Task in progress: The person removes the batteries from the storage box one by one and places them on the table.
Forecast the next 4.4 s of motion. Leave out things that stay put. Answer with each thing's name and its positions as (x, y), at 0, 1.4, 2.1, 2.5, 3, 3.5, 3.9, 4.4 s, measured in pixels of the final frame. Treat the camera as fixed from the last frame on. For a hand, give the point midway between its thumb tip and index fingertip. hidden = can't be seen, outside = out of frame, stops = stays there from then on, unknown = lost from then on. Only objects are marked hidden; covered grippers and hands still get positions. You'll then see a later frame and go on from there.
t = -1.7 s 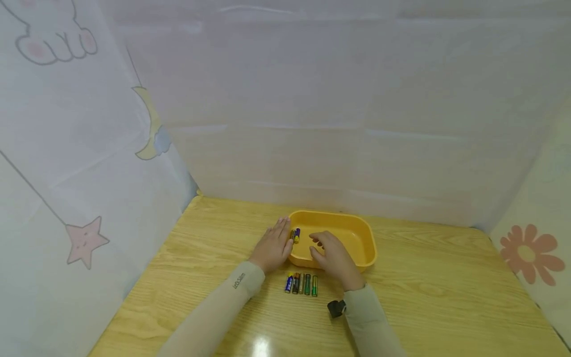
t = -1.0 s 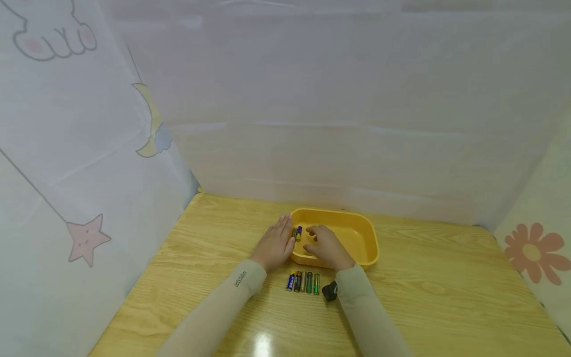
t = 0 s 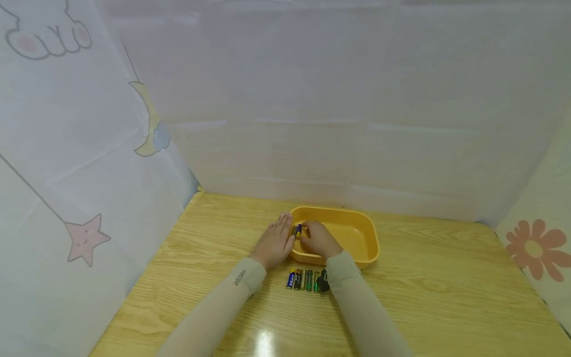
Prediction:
blue and yellow battery: (299, 231) (300, 231) (300, 234) (300, 234) (305, 231) (309, 234) (313, 235) (318, 241)
right hand: (307, 233) (305, 236) (306, 240) (306, 240) (310, 236) (316, 239) (318, 240) (325, 243)

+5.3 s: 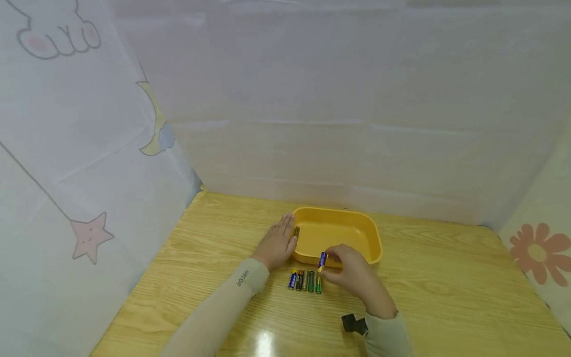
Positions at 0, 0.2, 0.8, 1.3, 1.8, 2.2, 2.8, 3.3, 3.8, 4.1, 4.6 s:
blue and yellow battery: (322, 262) (322, 266) (324, 274) (326, 278) (324, 282) stops
right hand: (329, 265) (330, 270) (331, 281) (332, 284) (331, 288) (332, 288) stops

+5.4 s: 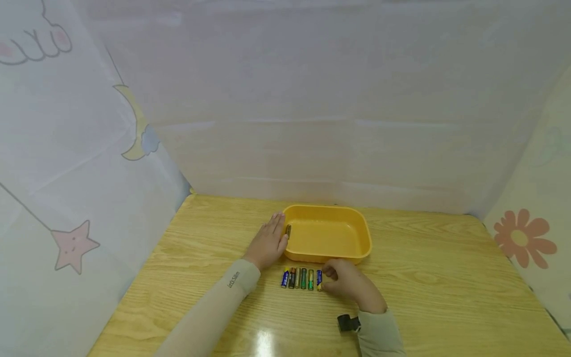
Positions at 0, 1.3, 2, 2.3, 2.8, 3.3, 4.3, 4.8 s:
right hand: (329, 282) (332, 252) (317, 233) (310, 228) (303, 230) (297, 231) (295, 233) (296, 237)

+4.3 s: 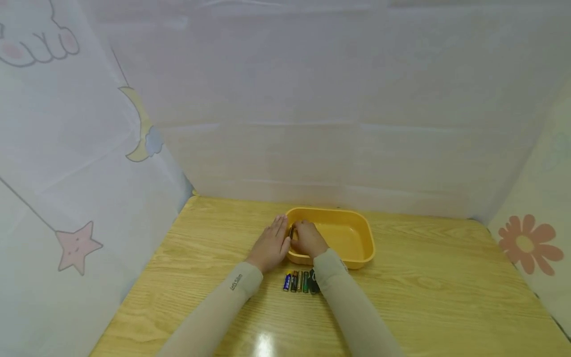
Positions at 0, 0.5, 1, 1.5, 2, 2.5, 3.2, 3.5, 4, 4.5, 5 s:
black and gold battery: (292, 232) (294, 232) (297, 231) (301, 232) (308, 236) (315, 240) (324, 258) (325, 265) (327, 275) (329, 281) (330, 284)
right hand: (297, 235) (298, 240) (300, 238) (305, 237) (314, 238) (322, 242) (330, 260) (333, 269) (334, 280) (335, 286) (337, 289)

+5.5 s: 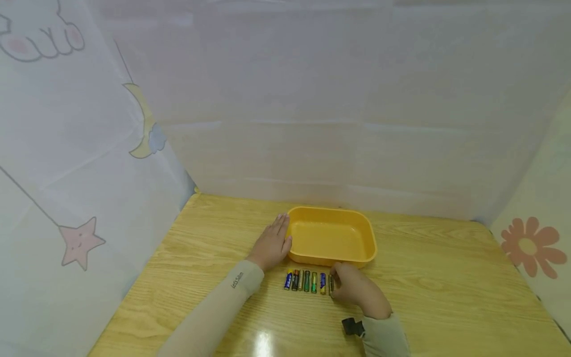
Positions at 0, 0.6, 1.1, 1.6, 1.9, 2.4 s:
right hand: (339, 288) (340, 288) (339, 287) (338, 287) (338, 289) (341, 266)

